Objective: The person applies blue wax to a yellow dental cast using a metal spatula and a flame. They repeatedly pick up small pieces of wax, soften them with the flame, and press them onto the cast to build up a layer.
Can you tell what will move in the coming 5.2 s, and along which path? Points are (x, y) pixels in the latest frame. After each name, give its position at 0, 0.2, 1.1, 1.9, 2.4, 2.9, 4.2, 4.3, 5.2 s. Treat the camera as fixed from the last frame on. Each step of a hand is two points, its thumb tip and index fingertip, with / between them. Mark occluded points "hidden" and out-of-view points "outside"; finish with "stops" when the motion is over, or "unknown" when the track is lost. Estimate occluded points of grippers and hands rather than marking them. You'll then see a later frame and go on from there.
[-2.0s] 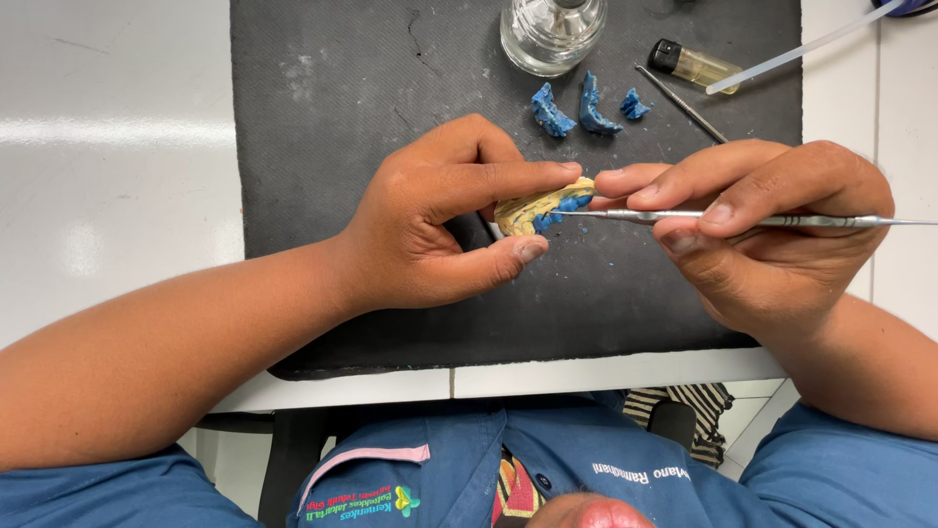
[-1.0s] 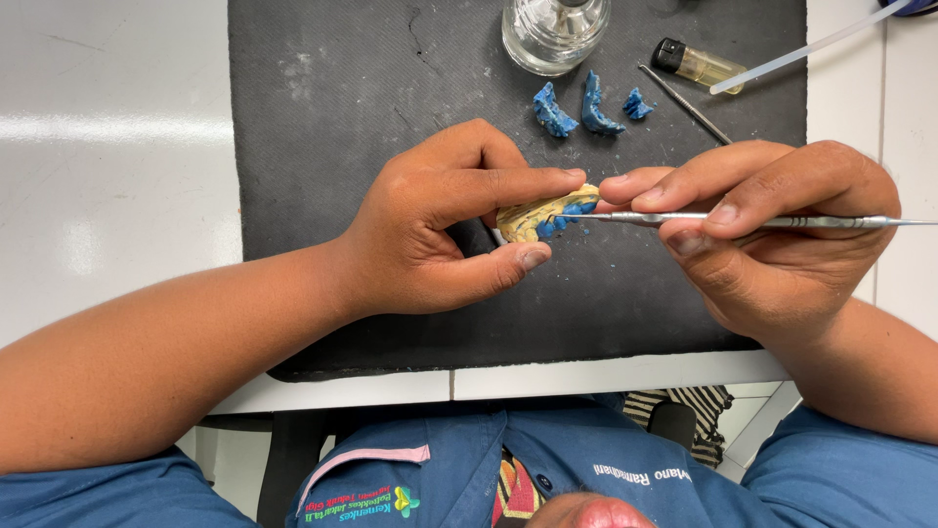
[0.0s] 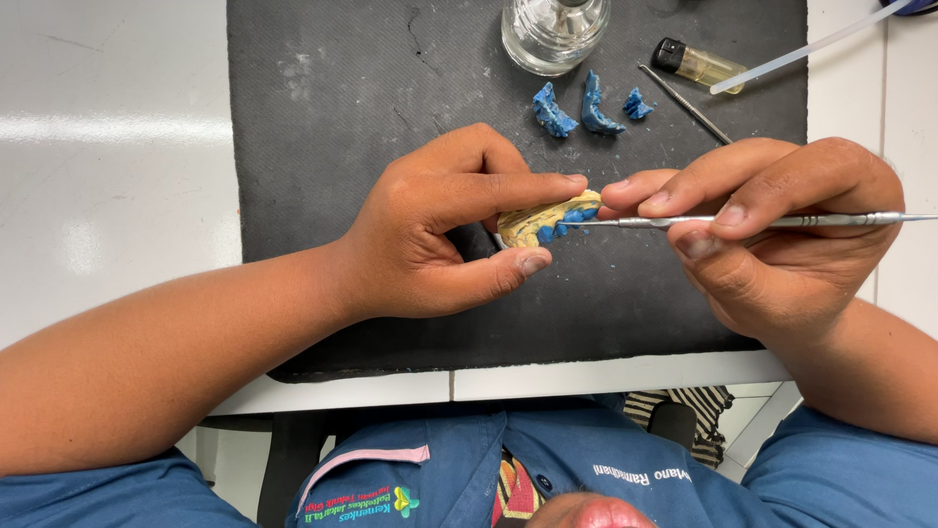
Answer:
yellow dental cast with blue wax teeth: (548, 219) (548, 219) (547, 218) (507, 108) (507, 107) (505, 114) (534, 197) stops
metal wax carver with a hooked tip: (762, 221) (763, 220) (761, 220) (689, 137) (755, 115) (844, 1) (736, 198) (736, 198) (743, 199)
rounded lump of blue wax: hidden hidden hidden (529, 231) (557, 190) stops
left hand: (539, 261)/(564, 196) (539, 261)/(563, 196) (540, 259)/(565, 193) (506, 162)/(507, 87) (504, 158)/(509, 87) (505, 160)/(509, 92) (522, 236)/(543, 172) (522, 238)/(542, 171) (525, 243)/(547, 176)
right hand: (693, 222)/(722, 219) (688, 218)/(718, 215) (697, 221)/(732, 213) (614, 170)/(637, 159) (683, 126)/(715, 113) outside (676, 201)/(698, 192) stops

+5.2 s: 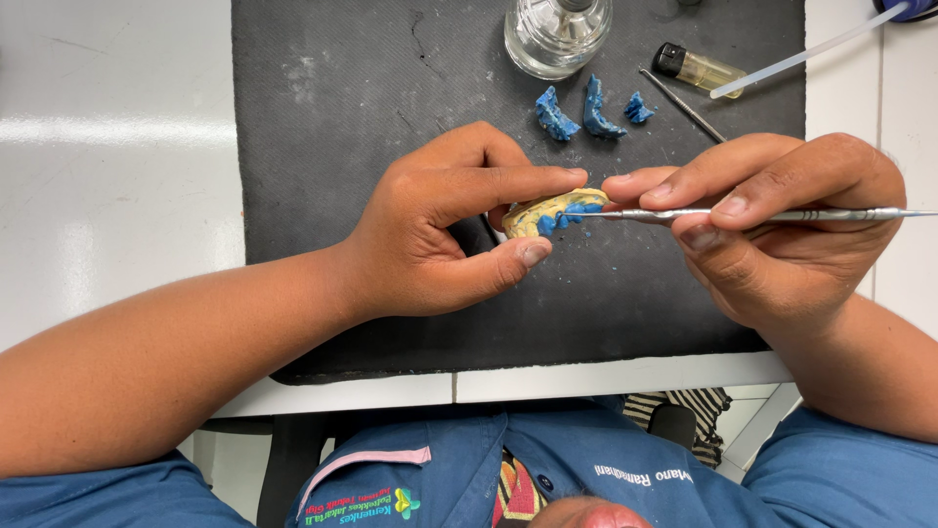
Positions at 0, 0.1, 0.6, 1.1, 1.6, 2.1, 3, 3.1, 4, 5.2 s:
yellow dental cast with blue wax teeth: (555, 213) (555, 213) (556, 211) (556, 213) (557, 211) (539, 210) (534, 210) (534, 210) (533, 209) (464, 114)
metal wax carver with a hooked tip: (765, 216) (764, 215) (763, 214) (763, 214) (767, 203) (746, 279) (736, 296) (736, 296) (759, 275) (779, 134)
left hand: (542, 254)/(565, 189) (541, 254)/(566, 189) (542, 252)/(567, 186) (542, 254)/(567, 188) (547, 256)/(570, 185) (557, 276)/(534, 171) (556, 269)/(527, 176) (556, 269)/(527, 176) (557, 264)/(527, 170) (504, 170)/(456, 83)
right hand: (701, 219)/(723, 211) (700, 219)/(721, 212) (694, 217)/(723, 209) (692, 215)/(719, 207) (725, 209)/(748, 187) (670, 272)/(698, 249) (649, 297)/(681, 260) (653, 296)/(684, 262) (690, 258)/(737, 240) (694, 135)/(727, 125)

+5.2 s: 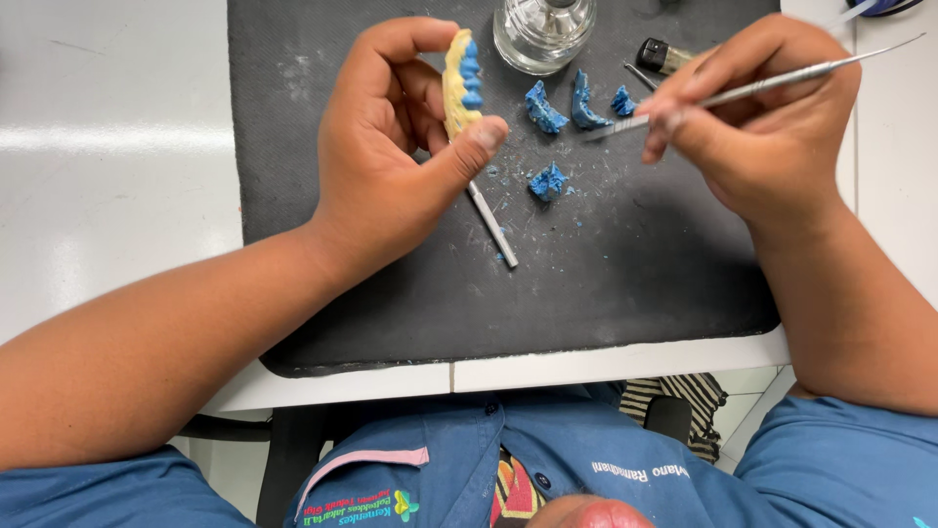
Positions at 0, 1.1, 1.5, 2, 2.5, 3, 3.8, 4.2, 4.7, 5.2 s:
yellow dental cast with blue wax teeth: (462, 82) (476, 95) (482, 95) (497, 103) (513, 109) (550, 183) (548, 187) stops
metal wax carver with a hooked tip: (750, 89) (722, 95) (757, 76) (800, 10) (762, 9) (744, 159) (731, 163) stops
rounded lump of blue wax: (547, 182) (566, 167) (571, 183) stops
left hand: (500, 135)/(453, 53) (507, 144)/(469, 68) (509, 146)/(477, 67) (521, 154)/(501, 77) (518, 156)/(515, 88) (539, 230)/(560, 153) (540, 236)/(567, 156) (542, 237)/(568, 158) stops
right hand: (674, 96)/(704, 86) (641, 122)/(665, 115) (687, 88)/(708, 84) (727, 10)/(699, 12) (739, 22)/(715, 30) (727, 175)/(740, 133) (703, 176)/(702, 159) (701, 173)/(704, 162) stops

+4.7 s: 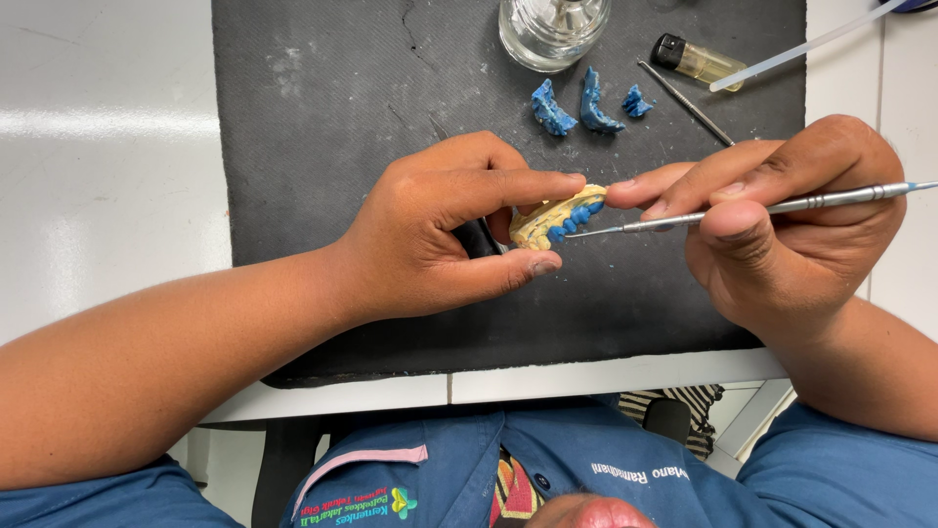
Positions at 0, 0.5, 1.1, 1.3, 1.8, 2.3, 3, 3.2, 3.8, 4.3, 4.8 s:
yellow dental cast with blue wax teeth: (557, 217) (556, 219) (557, 220) (559, 223) (559, 223) (500, 79) (518, 103) (518, 105) (523, 113) stops
metal wax carver with a hooked tip: (765, 210) (762, 207) (763, 207) (768, 207) (766, 204) (784, 132) (727, 189) (732, 186) (712, 177) (708, 178) (757, 184)
rounded lump of blue wax: (576, 195) (576, 195) (576, 195) (576, 195) (576, 195) (576, 195) (557, 213) (556, 204) (549, 202) (547, 201) (570, 192)
left hand: (547, 266)/(578, 186) (547, 269)/(579, 190) (549, 271)/(578, 188) (548, 275)/(579, 192) (550, 277)/(583, 193) (510, 144)/(501, 62) (520, 163)/(517, 85) (520, 166)/(517, 87) (524, 171)/(523, 92) (527, 177)/(525, 97) (525, 175)/(522, 101)
right hand: (727, 215)/(730, 205) (725, 216)/(728, 206) (731, 217)/(730, 208) (735, 214)/(734, 205) (730, 218)/(728, 199) (696, 144)/(734, 132) (631, 219)/(656, 206) (626, 213)/(655, 199) (614, 197)/(637, 193) (609, 198)/(636, 190) (641, 194)/(682, 180)

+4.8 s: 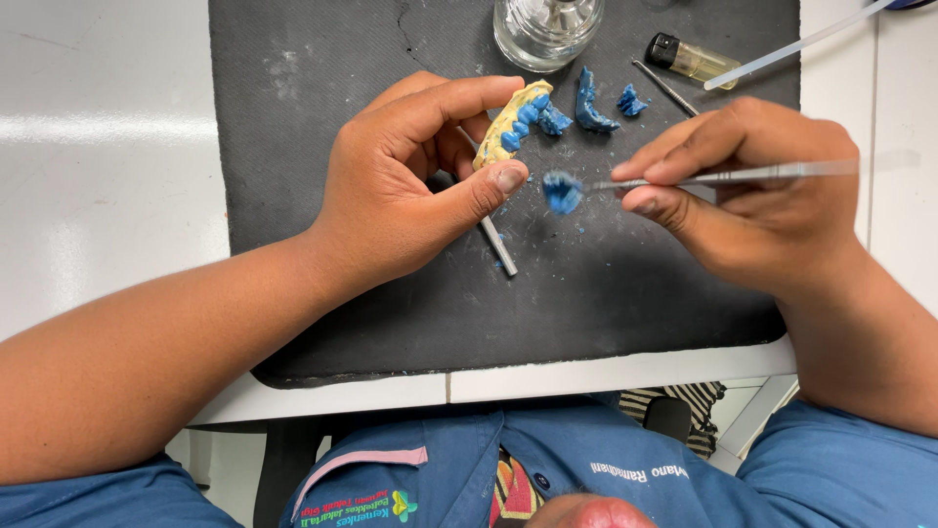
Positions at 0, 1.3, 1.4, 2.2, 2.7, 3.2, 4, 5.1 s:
yellow dental cast with blue wax teeth: (513, 123) (495, 124) (497, 125) (531, 159) (529, 185) (525, 193) stops
metal wax carver with a hooked tip: (736, 176) outside outside (743, 134) (726, 176) (720, 190) stops
rounded lump of blue wax: (561, 192) (519, 223) stops
left hand: (517, 176)/(511, 107) (499, 167)/(505, 102) (500, 167)/(507, 99) (520, 205)/(537, 132) (518, 222)/(542, 154) (521, 227)/(541, 158) stops
right hand: (628, 192)/(665, 176) outside outside (724, 133)/(767, 97) (672, 183)/(723, 154) (656, 196)/(701, 168) (652, 197)/(693, 174) (656, 188)/(694, 170)

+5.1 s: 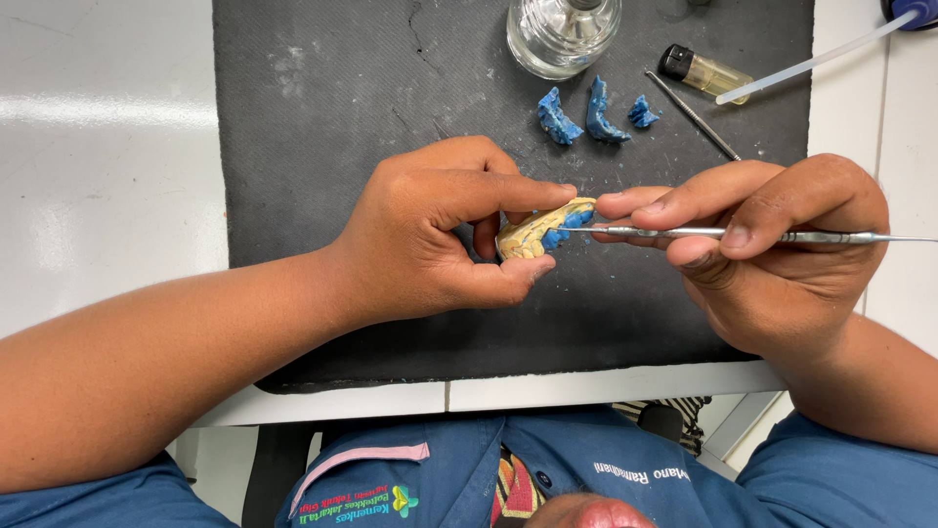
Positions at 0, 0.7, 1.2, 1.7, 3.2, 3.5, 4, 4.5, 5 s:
yellow dental cast with blue wax teeth: (545, 229) (546, 232) (527, 181) (500, 220) (472, 131) (485, 108) (504, 73) (526, 33) (594, 189)
metal wax carver with a hooked tip: (756, 235) (755, 232) (733, 183) (593, 208) (608, 208) stops
flat-bladed metal spatula: (709, 132) (709, 132) (709, 132) (709, 132) (692, 175) (737, 202) (748, 223) (762, 253) (784, 297)
left hand: (539, 266)/(567, 198) (541, 270)/(569, 201) (545, 247)/(535, 133) (540, 273)/(483, 183) (468, 160)/(456, 125) (471, 82)/(470, 108) (439, 72)/(444, 102) (528, 87)/outside (595, 249)/(623, 122)
right hand: (688, 237)/(734, 225) (693, 238)/(743, 222) (664, 206)/(698, 167) (609, 227)/(609, 191) (708, 203)/(717, 179) (730, 217)/(751, 208) unknown

